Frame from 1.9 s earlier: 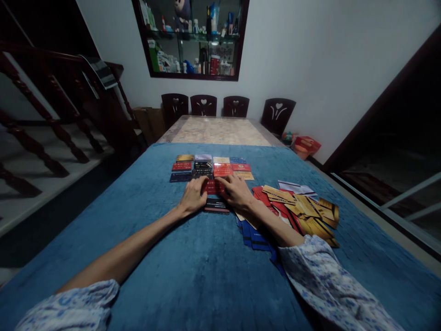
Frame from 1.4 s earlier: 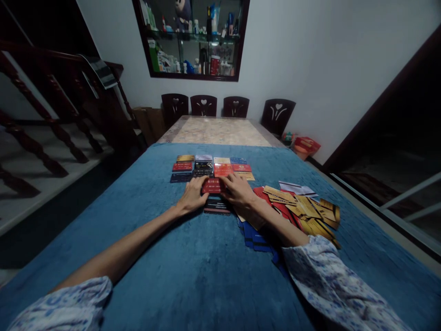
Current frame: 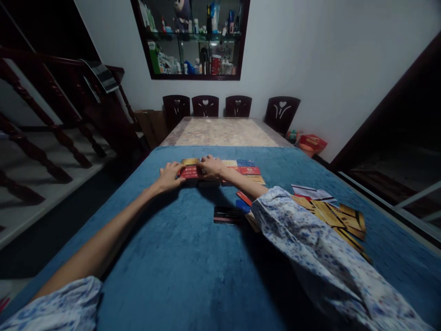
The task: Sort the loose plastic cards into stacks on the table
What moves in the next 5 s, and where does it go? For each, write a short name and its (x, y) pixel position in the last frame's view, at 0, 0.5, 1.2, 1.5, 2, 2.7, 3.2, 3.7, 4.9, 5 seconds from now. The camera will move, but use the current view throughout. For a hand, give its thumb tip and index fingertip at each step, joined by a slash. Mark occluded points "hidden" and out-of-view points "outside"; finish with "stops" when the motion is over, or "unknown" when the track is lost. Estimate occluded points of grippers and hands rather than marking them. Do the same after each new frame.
left hand: (184, 179)/(187, 170) (180, 176)/(184, 168) (181, 176)/(186, 170) (181, 176)/(187, 170) (182, 175)/(185, 169) (182, 174)/(185, 175) (198, 189)/(202, 190) (217, 206)/(222, 207) (217, 217)/(221, 215) (215, 213)/(219, 215)
right hand: (199, 177)/(200, 171) (193, 174)/(195, 170) (194, 175)/(195, 171) (194, 175)/(195, 170) (195, 172)/(195, 169) (206, 170)/(204, 172) (222, 183)/(220, 185) (233, 202)/(231, 202) (232, 218)/(230, 213) (231, 214)/(230, 213)

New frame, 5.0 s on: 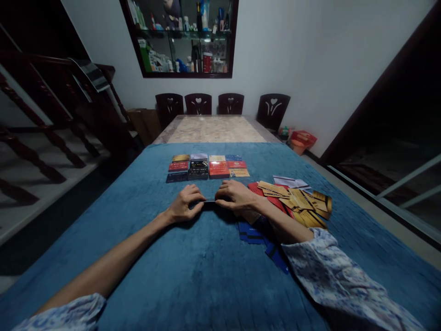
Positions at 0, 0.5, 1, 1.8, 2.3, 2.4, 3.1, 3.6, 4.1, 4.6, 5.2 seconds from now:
black plastic card: (210, 200) (209, 192) (209, 192) (208, 192) (208, 192) (208, 191) (199, 172) (197, 168) stops
left hand: (202, 203)/(205, 204) (196, 196)/(205, 189) (197, 196)/(204, 188) (200, 201)/(205, 187) (203, 200)/(205, 186) (202, 198)/(205, 185) (195, 180)/(198, 168) (192, 175)/(194, 167) (192, 177)/(194, 171) (193, 178)/(194, 171) (193, 177)/(193, 167)
right hand: (216, 202)/(216, 202) (218, 192)/(212, 188) (219, 197)/(210, 187) (218, 199)/(211, 185) (217, 199)/(212, 185) (216, 199)/(212, 184) (208, 180)/(206, 169) (203, 176)/(203, 169) (206, 176)/(204, 172) (207, 176)/(205, 173) (207, 175)/(205, 168)

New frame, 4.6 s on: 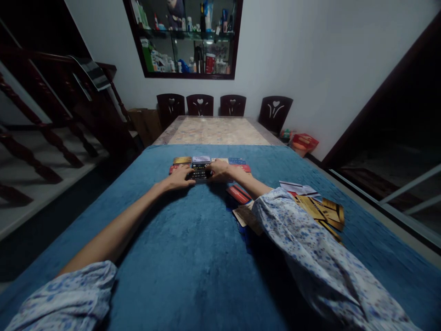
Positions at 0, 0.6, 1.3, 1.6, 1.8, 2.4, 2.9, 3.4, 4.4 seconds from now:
red plastic card: (238, 194) (238, 194) (238, 194) (238, 194) (238, 194) (235, 196) (225, 199) (217, 204) (215, 197)
left hand: (194, 182)/(196, 174) (195, 180)/(195, 170) (196, 176)/(201, 177) (210, 184)/(217, 185) (220, 191)/(228, 187) (221, 198)/(236, 191) (217, 201)/(222, 196) (211, 207)/(215, 200) (202, 192)/(210, 193)
right hand: (210, 180)/(208, 176) (210, 179)/(208, 172) (223, 177)/(221, 176) (236, 184)/(234, 184) (236, 191)/(238, 187) (233, 200)/(233, 196) (224, 198)/(220, 195) (221, 214)/(220, 201) (225, 196)/(223, 198)

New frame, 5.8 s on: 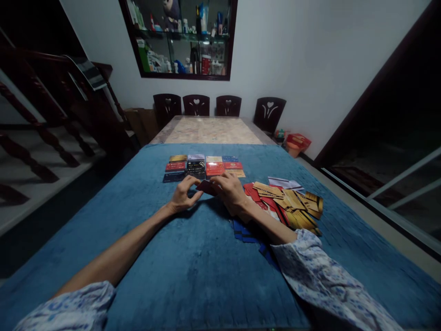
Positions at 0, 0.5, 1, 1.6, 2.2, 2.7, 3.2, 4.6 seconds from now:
red plastic card: (207, 188) (204, 190) (200, 192) (199, 191) (201, 193) (198, 191) (185, 175) (172, 166)
left hand: (200, 191)/(201, 187) (197, 192)/(205, 188) (190, 193)/(195, 191) (191, 197)/(198, 184) (193, 200)/(199, 185) (192, 198)/(197, 185) (180, 183)/(186, 171) (169, 172)/(174, 167)
right hand: (211, 184)/(208, 184) (210, 191)/(205, 187) (212, 191)/(204, 188) (210, 196)/(205, 184) (210, 200)/(207, 186) (208, 199)/(206, 185) (196, 183)/(196, 175) (182, 169)/(181, 168)

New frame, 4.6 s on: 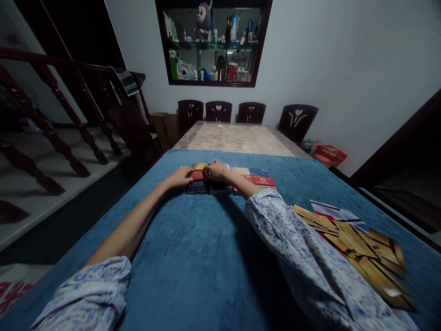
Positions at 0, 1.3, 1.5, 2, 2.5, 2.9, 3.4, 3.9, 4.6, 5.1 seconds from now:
beige plastic card: hidden hidden hidden hidden (282, 236) (282, 236) (282, 236) (281, 236) (265, 219) (264, 213)
left hand: (191, 180)/(196, 174) (192, 180)/(197, 177) (193, 179)/(198, 176) (194, 175)/(196, 174) (204, 177)/(206, 180) (224, 187)/(229, 189) (256, 209)/(263, 212) (279, 246)/(282, 242) (261, 229)/(264, 220) (260, 215)/(262, 216)
right hand: (206, 178)/(205, 176) (205, 180)/(203, 178) (206, 180)/(206, 176) (213, 176)/(211, 174) (235, 174)/(232, 178) (256, 184)/(253, 187) (281, 204)/(275, 205) (281, 221)/(275, 222) (271, 226)/(266, 216) (272, 217)/(268, 217)

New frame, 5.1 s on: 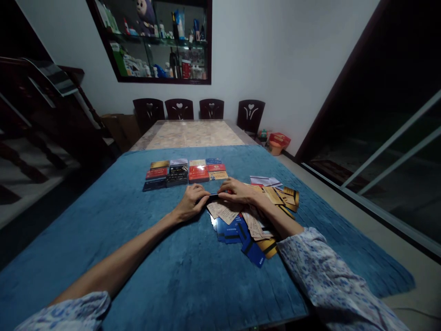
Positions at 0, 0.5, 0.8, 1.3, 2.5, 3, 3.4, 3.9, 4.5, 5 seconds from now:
beige plastic card: (215, 195) (213, 192) (212, 192) (212, 191) (212, 186) (215, 183) (211, 172) (200, 161) stops
left hand: (208, 197)/(212, 197) (202, 192)/(207, 191) (202, 191)/(206, 191) (200, 193)/(205, 192) (200, 193)/(207, 183) (205, 191)/(210, 178) (202, 178)/(206, 167) (193, 167)/(195, 162) (190, 162)/(192, 161) (189, 165)/(192, 164)
right hand: (218, 196)/(218, 198) (222, 192)/(219, 193) (224, 192)/(219, 193) (223, 190)/(218, 189) (222, 191)/(215, 179) (226, 187)/(219, 177) (220, 175)/(215, 166) (212, 164)/(206, 160) (207, 161)/(203, 160) (206, 164)/(203, 162)

